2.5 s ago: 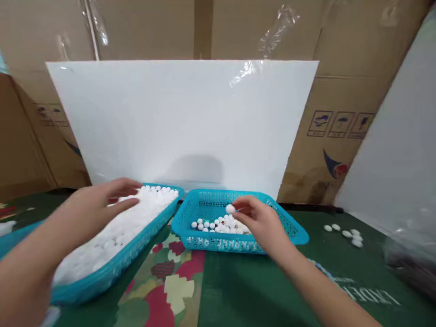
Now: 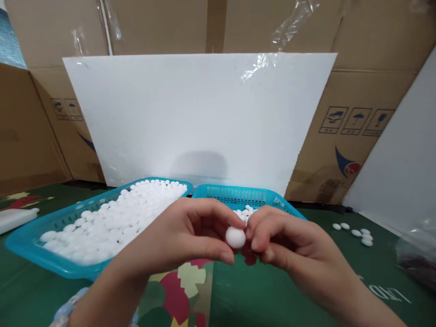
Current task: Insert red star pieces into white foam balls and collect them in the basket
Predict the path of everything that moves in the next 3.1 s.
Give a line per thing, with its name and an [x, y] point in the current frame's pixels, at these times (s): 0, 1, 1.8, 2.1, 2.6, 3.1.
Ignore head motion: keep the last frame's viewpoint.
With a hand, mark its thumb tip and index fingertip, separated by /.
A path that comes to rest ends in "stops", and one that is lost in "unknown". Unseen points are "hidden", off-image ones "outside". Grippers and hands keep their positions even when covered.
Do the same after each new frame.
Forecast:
white foam ball: [236, 237] [243, 242] [251, 244] [257, 248] [265, 257] [274, 266]
small red star piece: [249, 250] [257, 249] hidden hidden hidden [292, 274]
left hand: [236, 252]/[251, 227] [252, 260]/[248, 247] [261, 256]/[245, 260] [264, 260]/[248, 271] [268, 254]/[260, 289] [257, 258]/[249, 267]
right hand: [256, 252]/[255, 263] [260, 242]/[264, 260] [266, 234]/[272, 260] [270, 239]/[280, 268] [280, 253]/[282, 274] [304, 239]/[338, 271]

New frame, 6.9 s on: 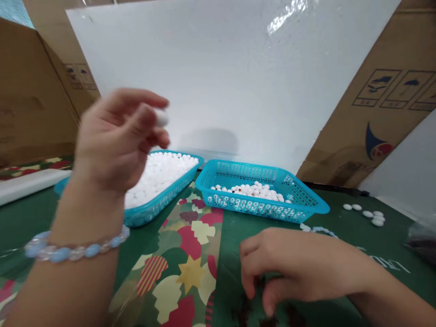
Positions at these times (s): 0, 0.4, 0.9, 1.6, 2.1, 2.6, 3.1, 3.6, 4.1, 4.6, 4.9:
white foam ball: [160, 117] [235, 162] [252, 177] [261, 180] [261, 179] [264, 182] [266, 186] [268, 188] [276, 191] [277, 200] [281, 204]
small red star piece: hidden hidden [285, 197] [278, 182] [278, 181] [280, 184] [284, 190] [287, 192] [291, 195] [298, 206] [296, 213]
left hand: [156, 103]/[156, 105] [239, 169]/[240, 145] [256, 190]/[259, 170] [262, 192]/[271, 173] [261, 192]/[278, 177] [261, 193]/[276, 181] [258, 199]/[284, 183] [259, 199]/[290, 189] [279, 203]/[316, 181] [280, 223]/[292, 200] [284, 213]/[299, 216]
right hand: [262, 316]/[249, 303] [271, 253]/[253, 268] [285, 204]/[301, 208] [278, 184]/[297, 176] [278, 186]/[296, 178] [279, 187]/[298, 179] [282, 194]/[311, 181] [286, 194]/[312, 186] [292, 189]/[313, 191] [302, 198]/[299, 207] [303, 214]/[294, 212]

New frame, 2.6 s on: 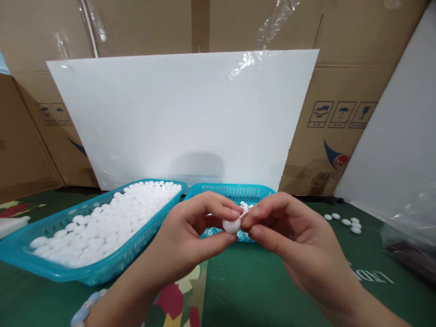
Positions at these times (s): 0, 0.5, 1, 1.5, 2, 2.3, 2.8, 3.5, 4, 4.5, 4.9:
white foam ball: [232, 223] [234, 228] [236, 231] [239, 238] [242, 246] [246, 251] [245, 252] [254, 258] [243, 236] [246, 237] [261, 270]
small red star piece: [244, 228] [245, 237] [247, 240] [254, 239] [261, 253] [261, 259] [257, 262] [258, 248] [258, 237] [262, 241] [286, 280]
left hand: [233, 234]/[239, 225] [230, 241]/[247, 227] [231, 241]/[252, 234] [246, 249]/[268, 227] [250, 272]/[253, 248] [252, 260]/[260, 267] [253, 263]/[252, 281] [262, 275]/[264, 282] [258, 257]/[251, 239] [260, 259]/[259, 231] unknown
right hand: [246, 228]/[255, 225] [249, 237]/[261, 231] [251, 238]/[261, 237] [257, 230]/[268, 238] [267, 239]/[259, 258] [271, 257]/[256, 262] [264, 259]/[245, 276] [266, 251]/[250, 274] [269, 232]/[271, 231] [260, 240]/[264, 252] unknown

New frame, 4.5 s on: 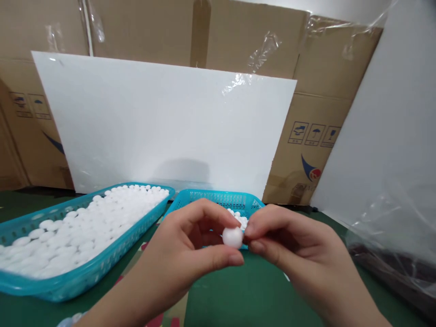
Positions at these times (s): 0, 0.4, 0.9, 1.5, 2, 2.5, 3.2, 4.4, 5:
white foam ball: [233, 237] [245, 263] [242, 259] [242, 260] [244, 260] [244, 246] [236, 230] [234, 224] [241, 230]
small red star piece: [246, 240] [264, 270] [262, 273] [254, 265] [250, 253] [246, 244] [240, 221] hidden hidden
left hand: [244, 257]/[244, 230] [256, 287]/[257, 276] [257, 275]/[252, 266] [252, 277]/[247, 283] [253, 275]/[247, 290] [252, 249]/[244, 234] [242, 231]/[236, 219] [231, 224]/[233, 213] [242, 227]/[246, 231]
right hand: [245, 240]/[247, 248] [251, 248]/[264, 276] [260, 257]/[264, 285] [251, 228]/[273, 279] [250, 245]/[261, 250] [253, 246]/[252, 247] [237, 233]/[240, 232] [237, 224]/[236, 218] [249, 250]/[236, 228]

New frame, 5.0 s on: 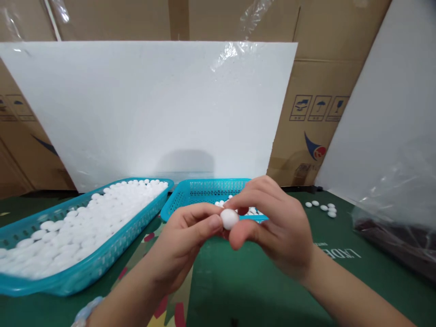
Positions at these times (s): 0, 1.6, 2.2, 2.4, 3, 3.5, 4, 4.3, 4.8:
left hand: [230, 215]/[235, 220] [96, 224]/[97, 228] unknown

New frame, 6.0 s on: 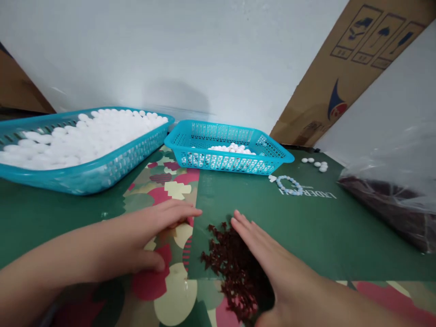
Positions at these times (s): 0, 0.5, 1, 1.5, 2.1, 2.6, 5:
pile of dark red star pieces: [236, 268] [224, 267] [218, 262] [221, 260] [223, 258] [222, 259] [223, 265]
left hand: [156, 252]/[200, 215] [190, 263]/[211, 231] [208, 317]/[209, 203] [231, 301]/[216, 205] [242, 302]/[221, 199] [231, 318]/[214, 200] [232, 279]/[234, 215]
right hand: outside/[228, 222] outside/[211, 222] outside/[199, 214] [225, 313]/[196, 221] [225, 312]/[199, 219] [225, 322]/[202, 212] outside/[193, 225]

